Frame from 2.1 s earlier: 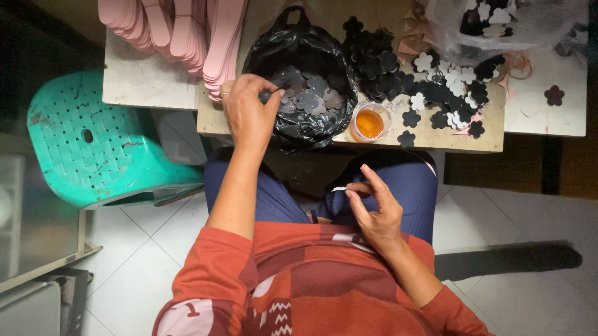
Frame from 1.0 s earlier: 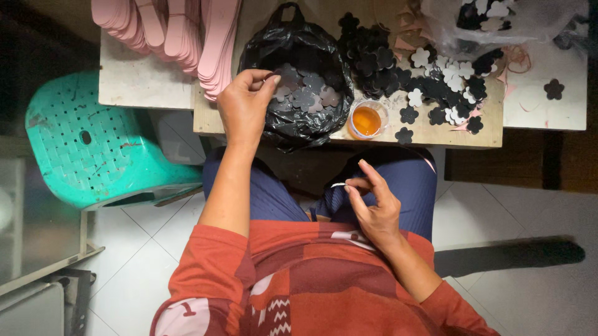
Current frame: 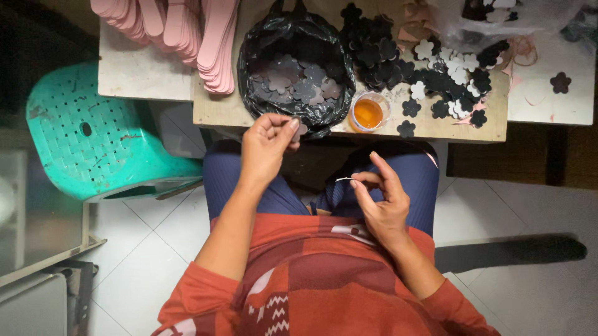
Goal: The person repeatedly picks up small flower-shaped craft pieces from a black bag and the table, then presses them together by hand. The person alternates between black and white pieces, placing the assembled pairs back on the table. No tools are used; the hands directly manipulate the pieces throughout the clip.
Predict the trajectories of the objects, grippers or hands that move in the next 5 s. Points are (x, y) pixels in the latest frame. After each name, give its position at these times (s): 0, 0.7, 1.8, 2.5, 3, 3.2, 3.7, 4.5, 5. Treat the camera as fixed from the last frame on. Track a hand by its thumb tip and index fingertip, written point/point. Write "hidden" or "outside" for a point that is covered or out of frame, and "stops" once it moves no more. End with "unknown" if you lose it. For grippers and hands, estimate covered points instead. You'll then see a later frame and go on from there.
black-and-white flower cutout: (344, 179) (342, 195) (333, 204) (336, 206) (336, 182) (340, 182) (342, 183) stops
brown flower cutout: (298, 130) (327, 196) (331, 204) (335, 206) (335, 181) (339, 181) stops
left hand: (294, 123)/(293, 122) (317, 180)/(335, 181) (322, 181)/(336, 185) (335, 199)/(338, 184) (335, 182)/(338, 160) (338, 184)/(340, 161) (337, 187)/(326, 154) (312, 163)/(314, 162) (337, 184)/(334, 169)
right hand: (355, 183)/(375, 154) (356, 196)/(375, 157) (345, 203)/(360, 161) (345, 200)/(360, 160) (348, 194)/(368, 154) (350, 191)/(371, 152) (353, 187)/(368, 152) (356, 184)/(372, 153) (372, 176)/(376, 152)

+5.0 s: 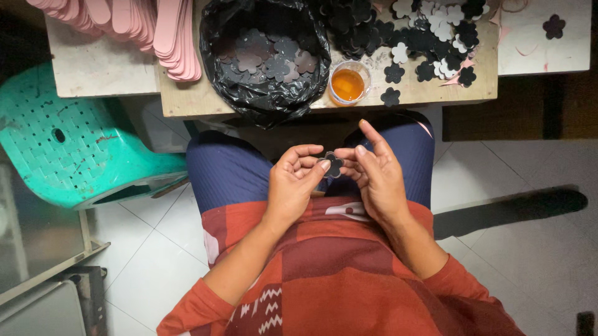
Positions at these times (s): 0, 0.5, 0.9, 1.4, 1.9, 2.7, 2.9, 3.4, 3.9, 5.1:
black-and-white flower cutout: (332, 165) (332, 164) (332, 165) (330, 165) (330, 160) (362, 11) hidden hidden hidden hidden
brown flower cutout: (331, 163) (332, 162) (332, 163) (330, 165) (330, 160) (362, 11) hidden hidden hidden hidden
black-and-white flower cutout: hidden hidden hidden hidden hidden hidden hidden hidden (423, 65) (328, 159)
left hand: (325, 163)/(321, 148) (333, 169)/(324, 145) (327, 167)/(321, 147) (330, 170)/(324, 147) (326, 165)/(322, 145) (306, 160)/(305, 142) (297, 163)/(295, 147) (312, 162)/(312, 147) (313, 159)/(315, 145) (317, 162)/(319, 152)
right hand: (360, 151)/(363, 125) (346, 161)/(360, 128) (345, 161)/(358, 128) (340, 167)/(356, 129) (339, 168)/(351, 130) (366, 11)/outside (392, 36)/outside (432, 40)/outside (437, 67)/(458, 44) (327, 171)/(347, 122)

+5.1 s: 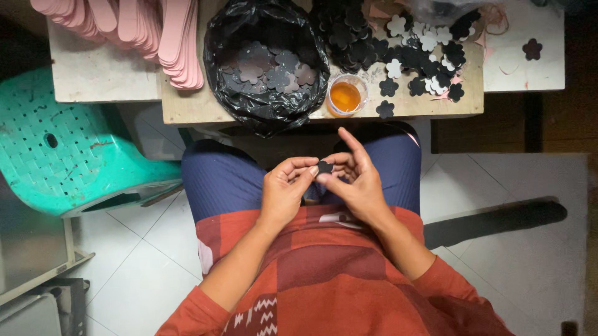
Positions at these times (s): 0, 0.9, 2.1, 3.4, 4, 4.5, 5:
black-and-white flower cutout: (324, 168) (324, 167) (313, 169) (302, 160) (313, 159) (314, 162) (314, 164)
left hand: (314, 171)/(315, 161) (321, 158)/(320, 151) (308, 167)/(305, 159) (296, 162)/(293, 150) (304, 163)/(300, 143) (304, 165)/(303, 145) (304, 164)/(298, 142)
right hand: (324, 179)/(343, 133) (330, 173)/(338, 136) (328, 118)/(344, 96) (337, 129)/(358, 110) (332, 174)/(321, 162) (329, 177)/(316, 161) (414, 177)/(404, 185)

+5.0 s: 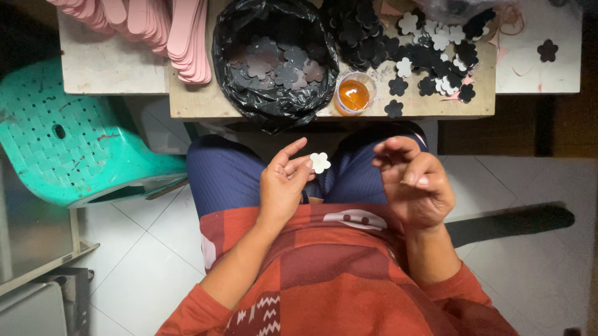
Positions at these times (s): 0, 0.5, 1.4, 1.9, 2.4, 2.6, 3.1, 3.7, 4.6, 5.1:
black-and-white flower cutout: (320, 162) (321, 164) (309, 158) (324, 166) (337, 156) (332, 159) (328, 159) (327, 158) (338, 158) (345, 162)
brown flower cutout: hidden hidden hidden hidden hidden hidden hidden (257, 62) (276, 101) (317, 159)
left hand: (309, 162)/(304, 139) (313, 163)/(306, 138) (299, 158)/(292, 135) (314, 166)/(310, 140) (271, 85)/(265, 81) (264, 58)/(257, 46) (266, 52)/(259, 39) (252, 43)/(245, 41) (260, 82)/(277, 76) (321, 160)/(323, 157)
right hand: (422, 178)/(411, 186) (342, 176)/(329, 164) (380, 151)/(394, 118) (337, 172)/(352, 144) (350, 163)/(371, 133) (346, 165)/(364, 136) (342, 165)/(359, 135) (340, 163)/(357, 132) (350, 164)/(374, 128) (360, 168)/(381, 128)

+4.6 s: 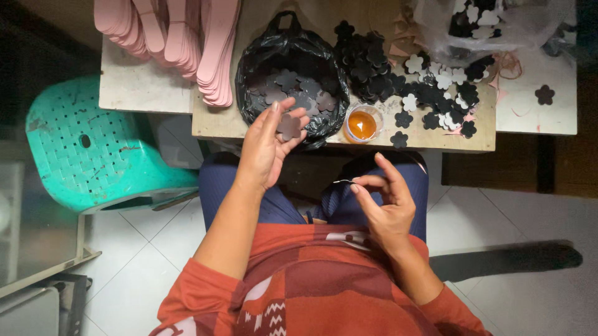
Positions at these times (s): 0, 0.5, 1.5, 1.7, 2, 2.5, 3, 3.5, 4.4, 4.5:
black-and-white flower cutout: (344, 182) (350, 187) (343, 202) (342, 203) (340, 201) (338, 200) (335, 199) (335, 197) (337, 192) (337, 192)
brown flower cutout: (289, 126) (324, 182) (335, 197) (335, 198) (338, 200) (336, 199) (334, 199) (334, 197) (337, 192) (337, 192)
left hand: (276, 108)/(291, 104) (328, 184)/(330, 181) (325, 188)/(343, 185) (321, 185)/(345, 188) (321, 185)/(344, 188) (320, 185)/(342, 189) (323, 187)/(340, 188) (330, 194)/(337, 183) (330, 196)/(330, 175) (331, 195)/(330, 175)
right hand: (355, 188)/(380, 156) (365, 193)/(386, 157) (356, 200)/(367, 166) (356, 200)/(367, 166) (353, 198)/(366, 166) (349, 196)/(364, 165) (347, 195)/(363, 163) (350, 192)/(367, 161) (344, 198)/(357, 164) (344, 197)/(357, 164)

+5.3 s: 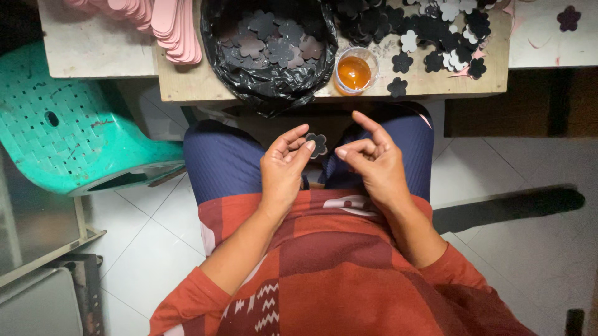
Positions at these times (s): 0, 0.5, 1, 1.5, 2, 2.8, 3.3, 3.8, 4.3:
black-and-white flower cutout: (316, 145) (328, 147) (330, 147) (329, 147) (329, 146) hidden hidden hidden hidden
brown flower cutout: (316, 145) (328, 147) (330, 146) (329, 147) (329, 146) hidden hidden hidden hidden
black-and-white flower cutout: (408, 41) (408, 41) (408, 41) (408, 41) (408, 41) (408, 41) (406, 41) (436, 53) (373, 120)
left hand: (311, 145)/(306, 128) (321, 151)/(318, 131) (325, 153)/(320, 131) (324, 155)/(321, 134) (324, 154)/(322, 133) (301, 148)/(306, 141) (316, 153)/(320, 145) (315, 153)/(319, 144) (326, 156)/(328, 142)
right hand: (343, 153)/(356, 116) (336, 155)/(349, 114) (341, 150)/(355, 114) (338, 152)/(352, 116) (336, 153)/(350, 115) (436, 52)/(470, 19) (399, 50)/(440, 5) (446, 54)/(477, 41) (387, 115)/(406, 77)

